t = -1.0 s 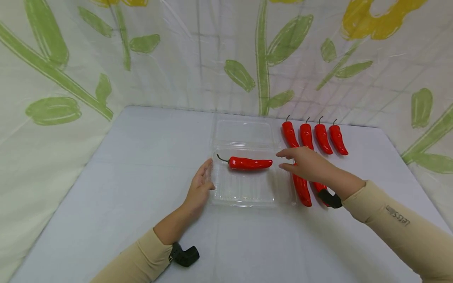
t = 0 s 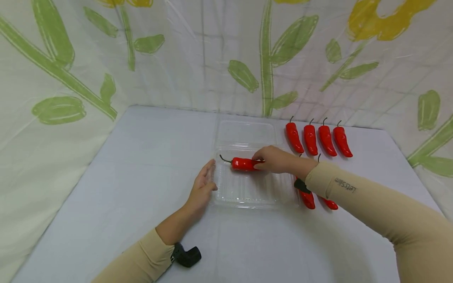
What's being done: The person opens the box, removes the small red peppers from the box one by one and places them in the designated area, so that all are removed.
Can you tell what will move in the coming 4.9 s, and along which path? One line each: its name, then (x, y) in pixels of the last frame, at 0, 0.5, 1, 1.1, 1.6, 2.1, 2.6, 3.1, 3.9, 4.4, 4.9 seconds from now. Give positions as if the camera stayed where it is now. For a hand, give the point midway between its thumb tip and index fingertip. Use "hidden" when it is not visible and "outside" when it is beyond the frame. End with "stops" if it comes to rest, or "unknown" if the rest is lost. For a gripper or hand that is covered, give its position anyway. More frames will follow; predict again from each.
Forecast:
red chili pepper: (251, 164) (248, 168) (245, 171) (245, 171) (246, 172) (249, 168) (266, 163) (288, 164) (323, 176) (349, 178) (348, 180)
right hand: (251, 166) (242, 168) (235, 169) (233, 169) (234, 169) (239, 165) (258, 157) (283, 157) (320, 164) (346, 166) unknown

